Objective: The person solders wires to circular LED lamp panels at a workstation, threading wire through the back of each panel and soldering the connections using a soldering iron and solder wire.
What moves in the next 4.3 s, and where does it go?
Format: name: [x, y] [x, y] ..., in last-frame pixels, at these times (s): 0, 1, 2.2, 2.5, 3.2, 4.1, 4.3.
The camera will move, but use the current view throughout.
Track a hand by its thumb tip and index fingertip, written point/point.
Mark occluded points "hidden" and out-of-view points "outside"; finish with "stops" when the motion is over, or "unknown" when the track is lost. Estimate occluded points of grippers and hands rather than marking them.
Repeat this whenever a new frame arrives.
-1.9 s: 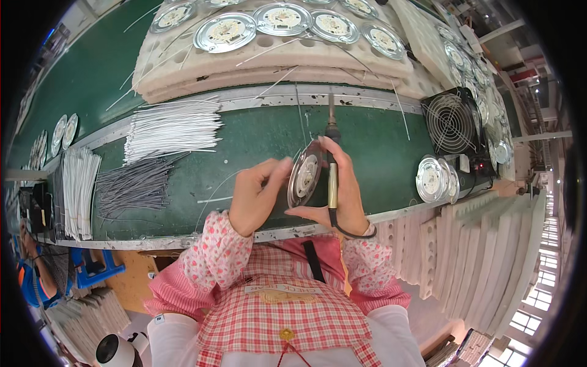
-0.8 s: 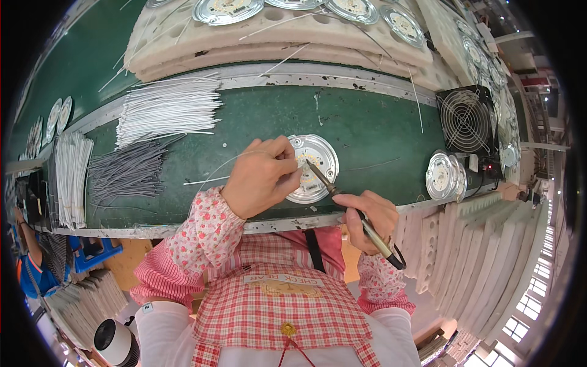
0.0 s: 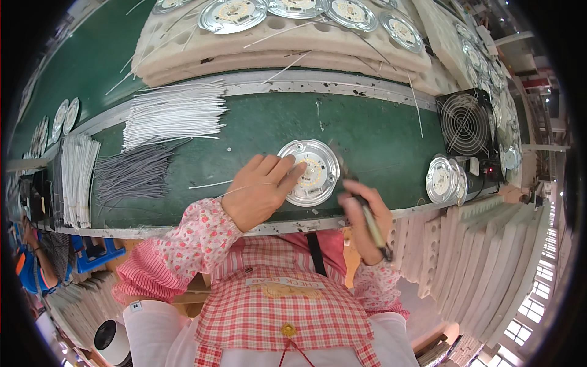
soldering iron: [361, 204] [471, 240] [508, 53] [447, 37] [458, 197] [436, 197] [445, 207]
thin solder wire: [243, 188] hidden hidden hidden [389, 156] hidden hidden
white foam tray with holes: hidden [535, 276] outside outside outside stops
stack of round LED panels: [446, 180] [446, 180] [446, 180] [444, 180] [439, 181] [422, 173] [426, 179]
left hand: [282, 185]/[304, 167] [140, 27]/[132, 19] unknown
right hand: [349, 203]/[348, 185] [463, 227]/[476, 217] [491, 43]/[497, 30] [438, 35]/[442, 21] [452, 184]/[469, 187] [425, 181]/[448, 186] [428, 188]/[452, 195]

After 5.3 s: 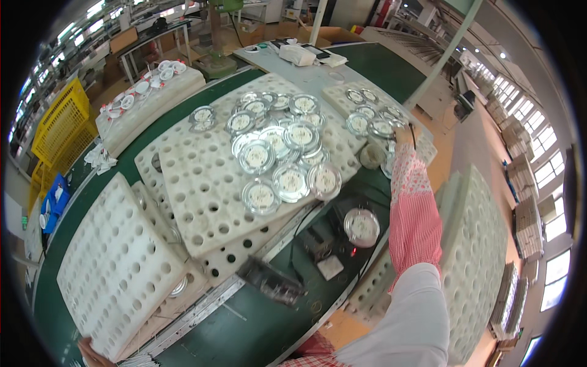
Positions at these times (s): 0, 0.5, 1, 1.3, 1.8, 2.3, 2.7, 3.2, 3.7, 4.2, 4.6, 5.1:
soldering iron: [411, 128] [394, 119] hidden hidden hidden hidden outside [280, 356] [254, 317] [238, 362] outside [191, 364]
thin solder wire: hidden hidden hidden hidden hidden hidden hidden [183, 354] outside outside outside outside
stack of round LED panels: [393, 124] [382, 110] hidden hidden hidden hidden hidden hidden hidden hidden hidden hidden
round LED panel: [86, 356] [86, 356] [86, 356] [86, 356] [90, 346] [95, 341] hidden [240, 325] [245, 324] outside outside outside
round LED panel: [92, 365] [92, 365] [92, 365] [92, 365] [96, 355] [98, 349] hidden [235, 334] [235, 343] stops
round LED panel: [97, 361] [97, 361] [97, 361] [97, 361] [97, 361] [100, 358] hidden [232, 338] [227, 346] stops
left hand: [83, 339]/[86, 336] [107, 365]/[109, 361] outside outside [92, 352]/[92, 360] [91, 346]/[92, 345] unknown
right hand: [397, 127]/[412, 121] [389, 109]/[402, 105] [284, 64]/[271, 54] [93, 175]/[68, 173] unknown

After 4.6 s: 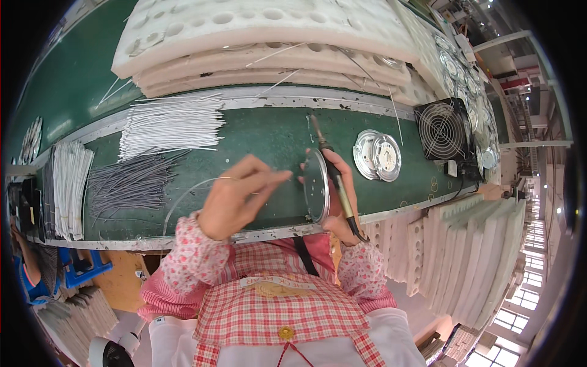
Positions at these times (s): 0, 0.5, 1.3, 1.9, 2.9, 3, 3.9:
soldering iron: [335, 174] [316, 143] [312, 172] [314, 186] [339, 202] [339, 201] [347, 200]
thin solder wire: [194, 187] [211, 187] [193, 199] [204, 207] [212, 198] [212, 199] [208, 217]
round LED panel: [316, 186] [324, 183] [285, 183] [284, 184] [290, 184] [290, 183] [285, 185]
gray lead wire: [266, 182] [227, 185] hidden hidden hidden hidden hidden
left hand: [271, 183]/[282, 170] [296, 187]/[298, 178] [290, 183]/[276, 178] [270, 221]/[261, 216] [279, 195]/[273, 195] [281, 192]/[275, 194] [257, 201]/[279, 180]
right hand: [323, 230]/[328, 149] [339, 204]/[319, 148] [271, 212]/[304, 161] [306, 211]/[305, 202] [338, 198]/[326, 194] [338, 197]/[326, 192] [349, 193]/[335, 190]

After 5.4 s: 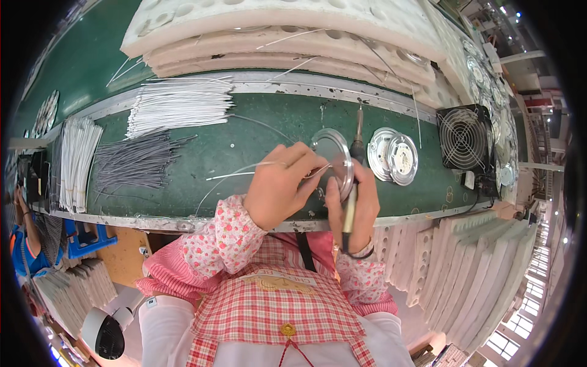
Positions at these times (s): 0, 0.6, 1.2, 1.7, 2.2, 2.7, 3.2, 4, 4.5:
soldering iron: [355, 174] [336, 158] [351, 216] [337, 223] [341, 218] [325, 177] [398, 171] [397, 185] [378, 181]
thin solder wire: [234, 172] [217, 171] [228, 165] [232, 170] [218, 182] [235, 185] [246, 118] [126, 149] [131, 155]
round LED panel: [333, 165] [309, 168] [302, 178] [303, 176] [299, 176] [299, 174] [324, 139] [338, 102] [338, 102]
round LED panel: [402, 159] [402, 159] [402, 159] [402, 159] [402, 159] [402, 159] [402, 159] [371, 193] [350, 187]
gray lead wire: [261, 124] [306, 138] [349, 155] [349, 155] [349, 155] [355, 150] [377, 122] [389, 102] [389, 102]
white lead wire: [248, 173] [228, 200] [214, 184] [217, 184] [208, 186] [203, 185] [270, 170] [269, 109] [269, 109]
left hand: [313, 171]/[318, 162] [312, 174]/[300, 167] [286, 171]/[285, 166] [290, 177]/[290, 170] [275, 187]/[291, 170] [270, 186]/[294, 167] [334, 135]/[328, 121] [185, 139]/[182, 127] [192, 140]/[198, 118]
right hand: [325, 184]/[346, 159] [288, 200]/[330, 136] [342, 211]/[339, 195] [333, 217]/[325, 207] [339, 208]/[329, 199] [293, 201]/[323, 157] [355, 184]/[403, 151] [339, 229]/[399, 166] [316, 223]/[379, 162]

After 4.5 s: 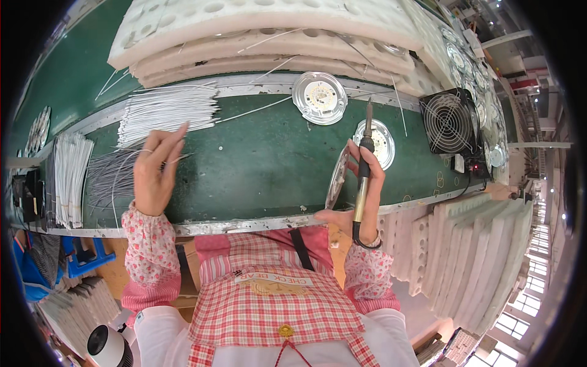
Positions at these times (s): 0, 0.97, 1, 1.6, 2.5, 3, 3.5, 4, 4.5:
soldering iron: [364, 170] [390, 155] [390, 158] [335, 172] [301, 173] [292, 174] [279, 193] [339, 208] [332, 202]
thin solder wire: [122, 165] [194, 167] [196, 167] [197, 182] [186, 174] [195, 187] [194, 189] [172, 190] [177, 192]
round LED panel: [338, 178] [364, 158] [363, 161] [318, 190] [271, 180] [267, 175] [275, 171] [275, 176] [275, 176]
gray lead wire: [176, 159] [265, 166] [273, 165] [278, 186] hidden hidden hidden [178, 197] [180, 201]
left hand: [180, 146]/[184, 125] [279, 170]/[281, 164] [284, 170]/[286, 165] [298, 189]/[301, 179] [273, 188]/[265, 180] [247, 174]/[240, 171] [261, 200]/[254, 195] [252, 194]/[245, 196] [259, 195]/[255, 194]
right hand: [308, 217]/[363, 151] [341, 183]/[391, 131] [338, 193]/[391, 136] [328, 230]/[335, 142] [256, 213]/[296, 149] [270, 190]/[282, 155] [265, 216]/[268, 203] [328, 205]/[327, 193] [325, 195]/[323, 190]

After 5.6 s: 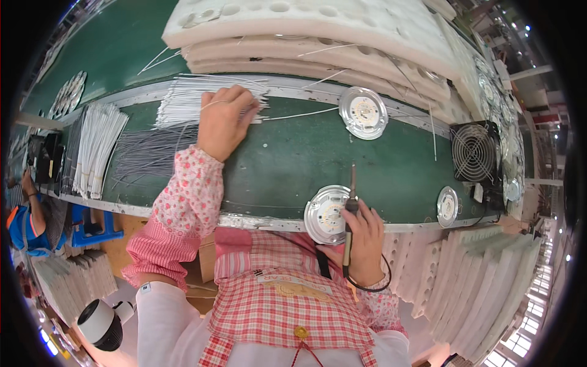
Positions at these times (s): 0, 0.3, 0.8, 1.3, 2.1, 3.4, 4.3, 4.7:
soldering iron: [350, 220] [386, 228] [381, 192] [376, 180] [356, 185] [367, 218] [458, 163] [448, 2]
thin solder wire: [213, 104] [229, 125] [262, 167] [256, 162] [232, 173] [251, 202] [317, 78] hidden
round LED panel: [363, 113] [363, 113] [363, 113] [363, 113] [363, 113] [363, 113] [388, 116] outside
round LED panel: [330, 215] [358, 189] [353, 174] [340, 183] [323, 181] [321, 181] [431, 144] outside
gray lead wire: [409, 116] [409, 116] [409, 116] [409, 116] [409, 116] [409, 116] [413, 39] [411, 13]
gray lead wire: [261, 206] [275, 179] [303, 127] [323, 119] hidden [342, 142] hidden hidden
white lead wire: [248, 108] [262, 100] [277, 169] [263, 176] [246, 171] [245, 174] [366, 153] hidden
left hand: [255, 112]/[255, 104] [278, 109]/[279, 103] [339, 181]/[343, 174] [322, 184]/[326, 175] [309, 184]/[304, 183] [295, 197]/[318, 174] [371, 106]/[361, 99] outside
right hand: [326, 242]/[345, 211] [364, 206]/[379, 190] [362, 189]/[375, 173] [327, 218]/[373, 155] [330, 197]/[354, 170] [370, 210]/[356, 204] [413, 169]/[468, 131] outside

